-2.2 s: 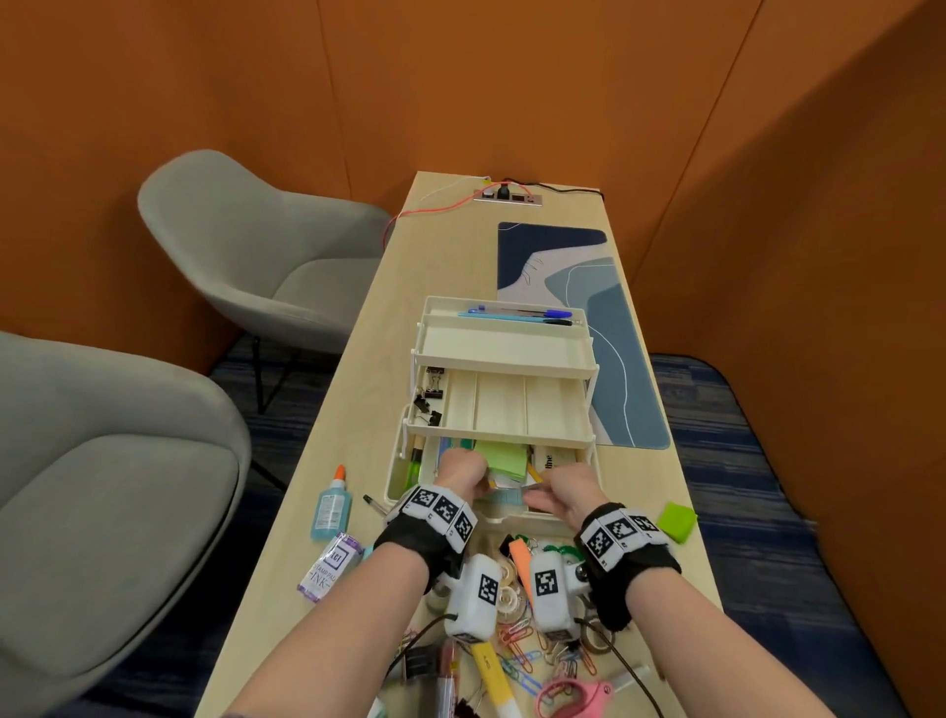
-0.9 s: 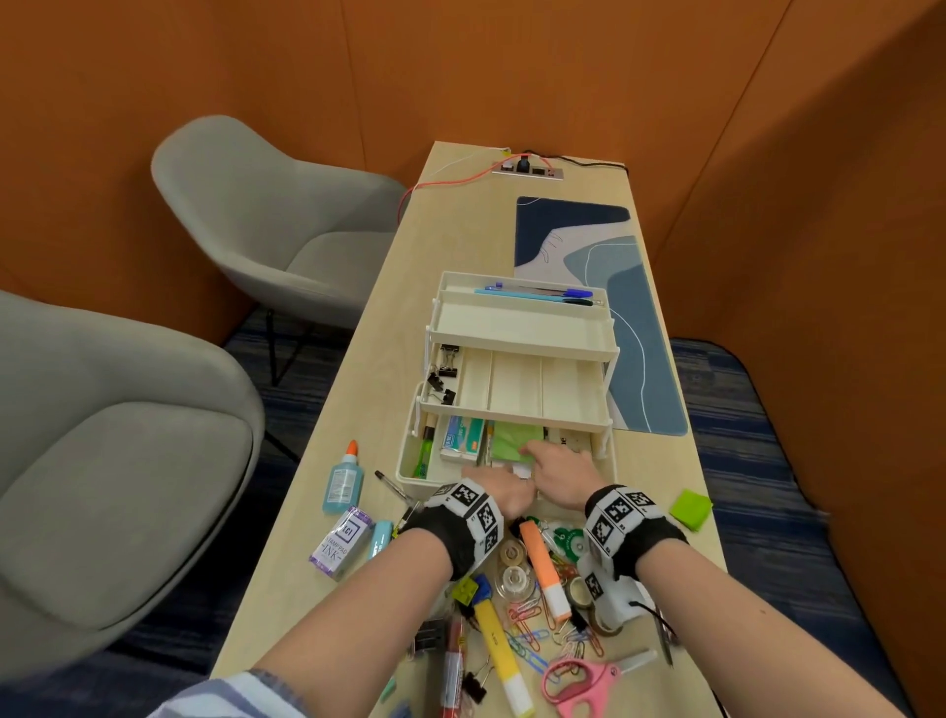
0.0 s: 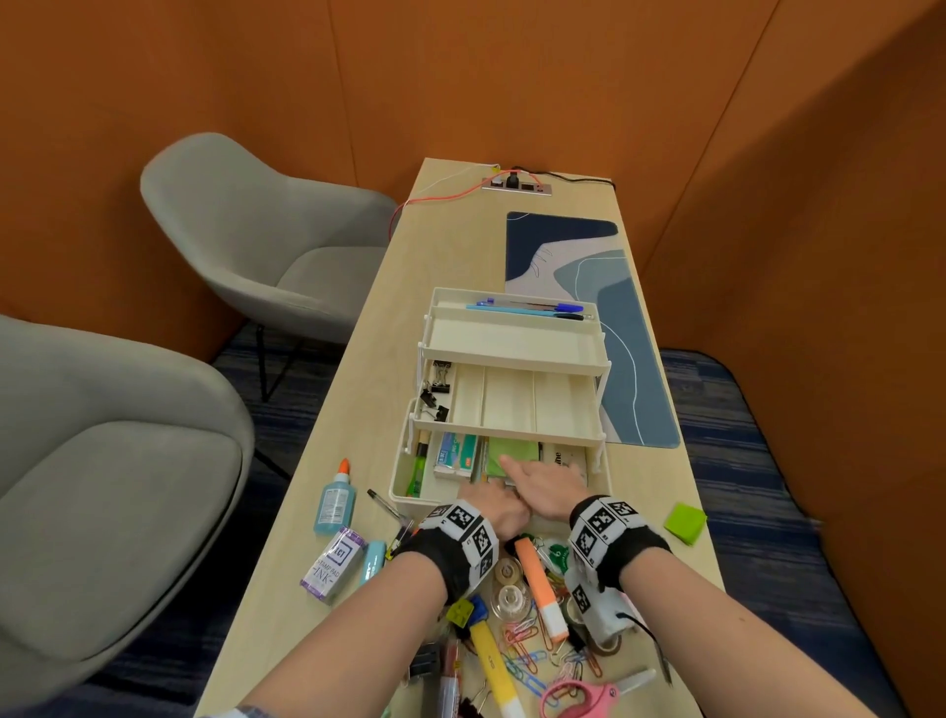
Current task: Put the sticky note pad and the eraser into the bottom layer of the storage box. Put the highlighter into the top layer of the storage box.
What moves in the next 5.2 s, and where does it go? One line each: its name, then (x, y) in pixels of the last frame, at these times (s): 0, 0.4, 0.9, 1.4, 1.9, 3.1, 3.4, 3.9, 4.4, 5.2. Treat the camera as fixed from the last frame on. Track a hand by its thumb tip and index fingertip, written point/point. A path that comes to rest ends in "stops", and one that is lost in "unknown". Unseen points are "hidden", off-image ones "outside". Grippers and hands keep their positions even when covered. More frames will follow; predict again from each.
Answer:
red stapler: hidden hidden hidden (658, 558) (616, 540) (583, 509) (455, 485) (446, 463) (439, 445) (433, 458)
orange highlighter: (540, 588) (540, 588) (540, 588) (540, 588) (540, 588) (540, 588) (540, 588) (540, 588) (534, 604) (591, 583)
yellow highlighter: (495, 671) (495, 671) (495, 671) (495, 671) (495, 671) (495, 671) (495, 671) (495, 671) (495, 671) (509, 698)
left hand: (514, 510)/(510, 507) (515, 487)/(501, 493) (483, 477)/(479, 447) (479, 547)/(497, 537) (419, 602)/(437, 609) (534, 546)/(530, 557) (451, 486)/(459, 496) (434, 452)/(430, 457) (445, 454)/(433, 460) (501, 658)/(522, 635)
right hand: (505, 454)/(510, 483) (502, 455)/(499, 491) (513, 472)/(521, 485) (590, 552)/(586, 552) (618, 541)/(624, 532) (595, 508)/(592, 496) (478, 504)/(470, 479) (536, 546)/(519, 541) (545, 595)/(548, 589) (576, 603)/(583, 587)

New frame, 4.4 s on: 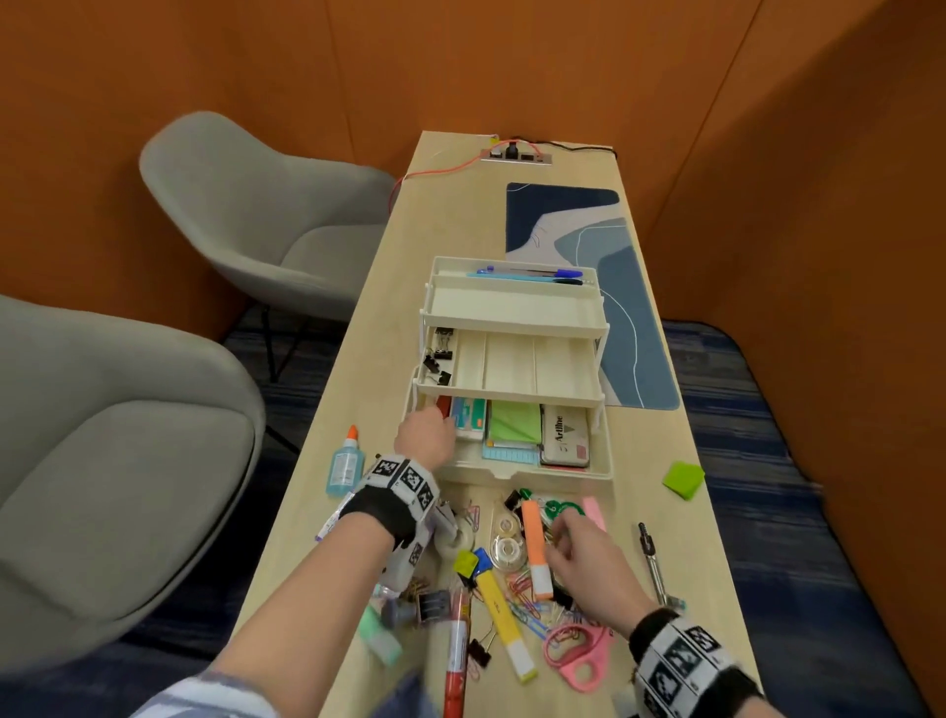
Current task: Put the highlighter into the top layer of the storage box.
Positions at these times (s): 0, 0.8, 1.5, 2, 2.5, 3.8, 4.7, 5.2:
orange highlighter: (537, 549) (591, 530) (621, 547) (419, 563) (410, 551) (595, 351) (569, 330) (587, 259)
yellow highlighter: (504, 623) (515, 637) (489, 496) (388, 524) (381, 516) (351, 577) (459, 275) (472, 283)
blue highlighter: (380, 531) (380, 531) (380, 531) (380, 531) (380, 508) (347, 598) (461, 280) (476, 288)
mint green highlighter: (378, 635) (378, 635) (378, 635) (378, 635) (378, 635) (355, 625) (475, 275) (479, 292)
purple highlighter: (415, 556) (415, 556) (405, 572) (398, 582) (401, 592) (563, 339) (532, 304) (548, 299)
left hand: (449, 415)/(439, 421) (506, 597)/(526, 577) (497, 516)/(487, 499) (392, 543)/(374, 517) (390, 540)/(366, 533) (346, 617)/(351, 577) (462, 303)/(457, 282) (462, 306)/(463, 294)
right hand: (547, 541)/(550, 535) (577, 549)/(583, 534) (605, 553)/(597, 551) (432, 575)/(422, 561) (425, 557)/(413, 541) (575, 347)/(575, 350) (562, 330)/(556, 319) (585, 231)/(583, 242)

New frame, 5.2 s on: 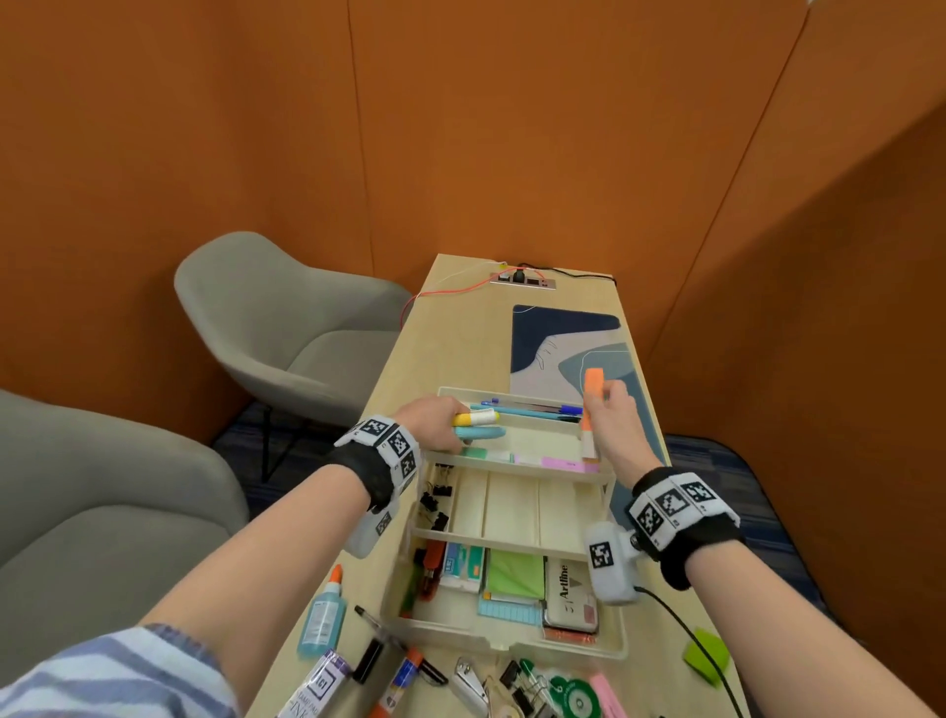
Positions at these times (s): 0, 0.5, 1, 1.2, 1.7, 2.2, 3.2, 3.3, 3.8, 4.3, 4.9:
orange highlighter: (591, 410) (563, 437) (546, 447) (540, 447) (561, 449) stops
yellow highlighter: (475, 417) (453, 391) (456, 368) (451, 377) (448, 394) (447, 410) (482, 425) (480, 426) (456, 407) (475, 407) (497, 425)
blue highlighter: (479, 432) (459, 418) (469, 394) (469, 399) (476, 410) (477, 419) (481, 446) stops
pink highlighter: (608, 696) (608, 696) (608, 696) (608, 696) (608, 696) (607, 703) (592, 667) (587, 593) (564, 416) (551, 432) (562, 434)
left hand: (463, 446)/(465, 432) (468, 406)/(464, 406) (468, 387)/(460, 375) (464, 391)/(452, 377) (473, 405)/(460, 401) (475, 420)/(461, 411) (483, 433)/(481, 420) (482, 434)/(482, 420) (458, 415)/(460, 408) (479, 414)/(482, 399) (493, 428)/(490, 412)
right hand: (589, 383)/(587, 390) (581, 431)/(591, 420) (583, 442)/(579, 436) (565, 448)/(545, 430) (570, 645)/(574, 663) outside/(604, 678) (579, 667)/(563, 628) (583, 578)/(574, 528) (586, 414)/(596, 408) (584, 419)/(583, 414) (585, 620)/(573, 615)

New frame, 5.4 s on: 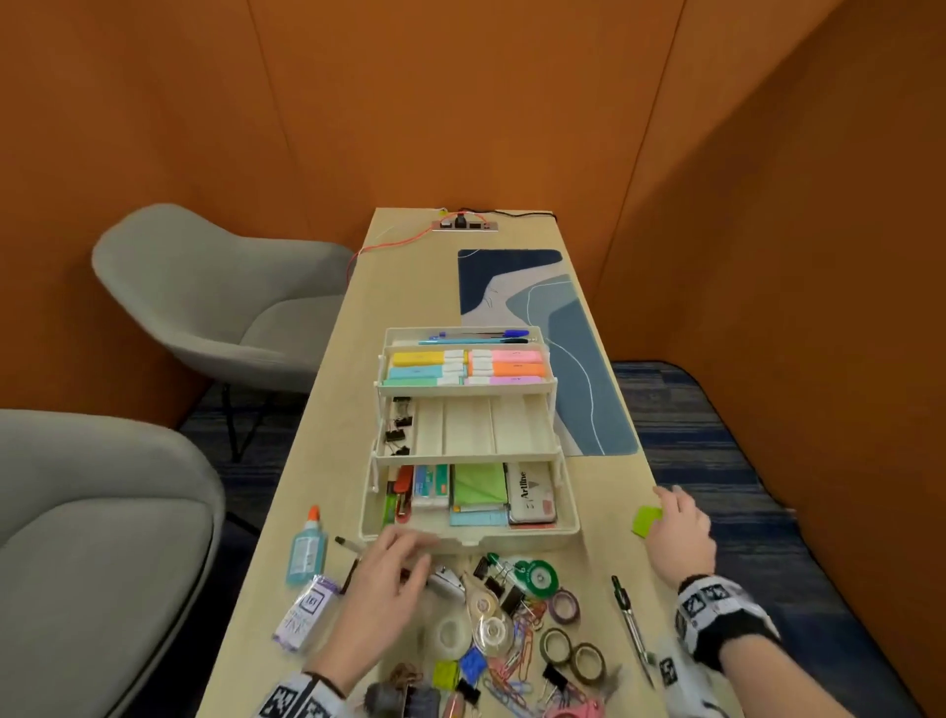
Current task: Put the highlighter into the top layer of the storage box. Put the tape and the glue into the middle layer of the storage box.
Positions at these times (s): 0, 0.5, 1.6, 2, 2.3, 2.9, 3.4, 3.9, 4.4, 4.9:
small lime green sticky note pad: (647, 521) (626, 559) (483, 487) (479, 477) stops
olive green tape roll: (556, 645) (556, 645) (556, 645) (556, 645) (558, 649) (470, 534) (512, 434) (515, 424) (507, 420) (507, 420)
brown tape roll: (587, 663) (587, 663) (587, 663) (583, 660) (591, 633) hidden hidden hidden (510, 441) (510, 441)
purple tape roll: (563, 605) (563, 605) (563, 605) (563, 605) (563, 605) (538, 589) (528, 421) (532, 418) (532, 433) (531, 433)
white translucent tape roll: (448, 634) (448, 634) (448, 634) (448, 634) (448, 634) (448, 634) (448, 634) (448, 634) (448, 634) (470, 578)
left hand: (432, 556)/(446, 543) (377, 611)/(393, 604) (384, 611)/(401, 614) (510, 627)/(521, 623) (531, 645)/(549, 622) (473, 555)/(473, 542) (502, 435)/(506, 427) (509, 418)/(510, 414) (490, 487)/(494, 482) (459, 649)/(469, 593)
right hand: (659, 518)/(659, 488) (635, 565)/(637, 542) (503, 476)/(501, 475) (583, 672)/(579, 658) (578, 643)/(583, 636) (534, 620)/(545, 621) (527, 439)/(534, 444) (522, 437)/(521, 445) (541, 437)/(522, 427) (560, 648)/(545, 656)

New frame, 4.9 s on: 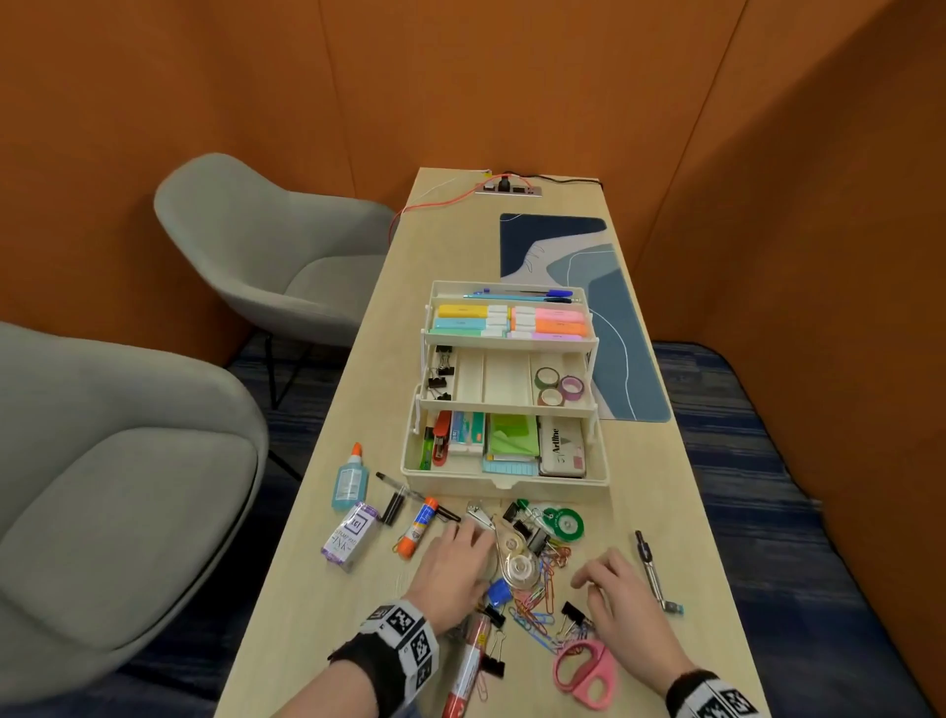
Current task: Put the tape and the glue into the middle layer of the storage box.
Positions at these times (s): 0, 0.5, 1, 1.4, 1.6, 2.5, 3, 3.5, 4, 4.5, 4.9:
white translucent tape roll: (505, 514) (533, 458) (555, 363) (553, 364) (552, 362) (563, 367) stops
green correction tape dispenser: (560, 521) (560, 521) (560, 521) (560, 521) (560, 521) (560, 521) (560, 521) (560, 521) (560, 521) (560, 529) (575, 542)
left hand: (489, 577)/(500, 530) (555, 461)/(545, 432) (450, 501)/(451, 485) (420, 534)/(423, 524) (433, 533)/(433, 527) (430, 539)/(433, 543) (433, 536)/(437, 543) (433, 541)/(435, 549) (450, 554)/(452, 562) (442, 571)/(445, 581) (505, 570)/(509, 541)
right hand: (584, 584)/(570, 589) (547, 485)/(542, 452) (562, 373)/(562, 372) (567, 373)/(560, 379) (560, 366)/(561, 371) (548, 386)/(557, 393) (538, 375)/(540, 378) (545, 374)/(541, 382) (536, 458)/(529, 463) (542, 543)/(552, 511) (569, 553)/(573, 527)

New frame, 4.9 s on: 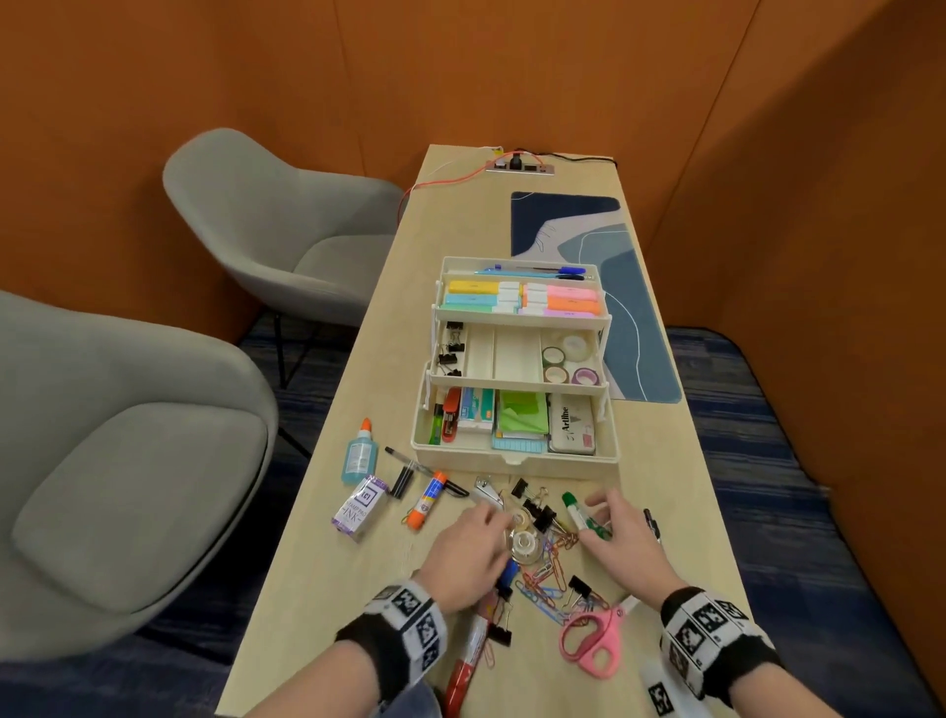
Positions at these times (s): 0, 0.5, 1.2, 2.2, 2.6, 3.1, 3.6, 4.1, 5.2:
green correction tape dispenser: (584, 517) (642, 521) (553, 534) (508, 455) (520, 337) (512, 349) (504, 350) (508, 354) hidden
clear beige correction tape dispenser: (523, 540) (463, 524) (367, 499) (379, 520) (398, 507) (403, 507) (411, 518) (418, 493) (518, 355)
small white stapler: (486, 494) (486, 494) (486, 494) (482, 468) (506, 345) (509, 333) (506, 333) (516, 336) (515, 333)
left hand: (513, 544)/(518, 516) (539, 546)/(536, 503) (368, 531)/(374, 477) (399, 533)/(400, 512) (425, 516)/(416, 499) (429, 523)/(423, 503) (432, 536)/(430, 518) (448, 483)/(438, 473) (510, 362)/(504, 362)
right hand: (577, 528)/(582, 503) (639, 537)/(643, 506) (546, 555)/(547, 529) (483, 474)/(488, 471) (514, 348)/(527, 344) (503, 361)/(509, 338) (504, 363)/(512, 337) (519, 361)/(524, 359) (589, 494)/(572, 481)

